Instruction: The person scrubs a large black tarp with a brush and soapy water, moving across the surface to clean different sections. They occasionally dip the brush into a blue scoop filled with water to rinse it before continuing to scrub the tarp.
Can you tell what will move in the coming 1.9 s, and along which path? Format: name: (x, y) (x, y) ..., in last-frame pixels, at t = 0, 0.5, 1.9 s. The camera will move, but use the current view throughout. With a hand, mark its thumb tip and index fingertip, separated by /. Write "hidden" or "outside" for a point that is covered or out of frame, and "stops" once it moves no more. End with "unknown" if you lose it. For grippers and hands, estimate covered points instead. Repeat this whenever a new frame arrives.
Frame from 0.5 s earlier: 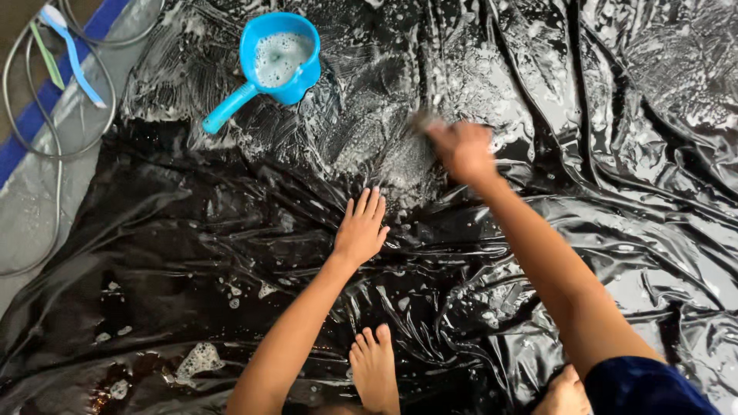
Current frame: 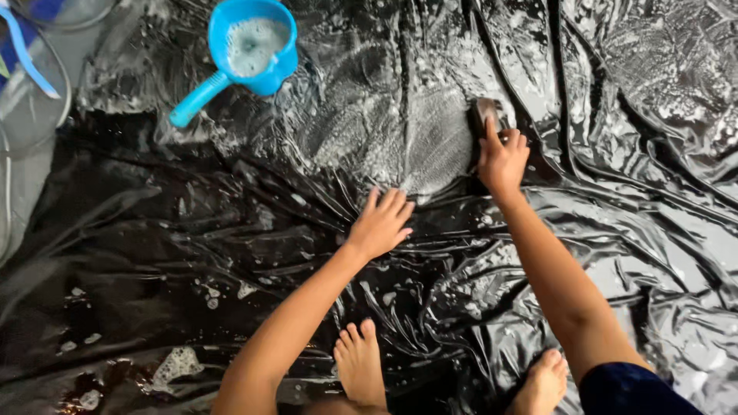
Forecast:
small scrub brush: (487, 124) (497, 125) (426, 125)
left hand: (414, 238)/(414, 209) (425, 221)/(428, 223) (418, 245)/(429, 232)
right hand: (479, 141)/(486, 114) (490, 143)/(492, 121) (455, 111)/(445, 87)

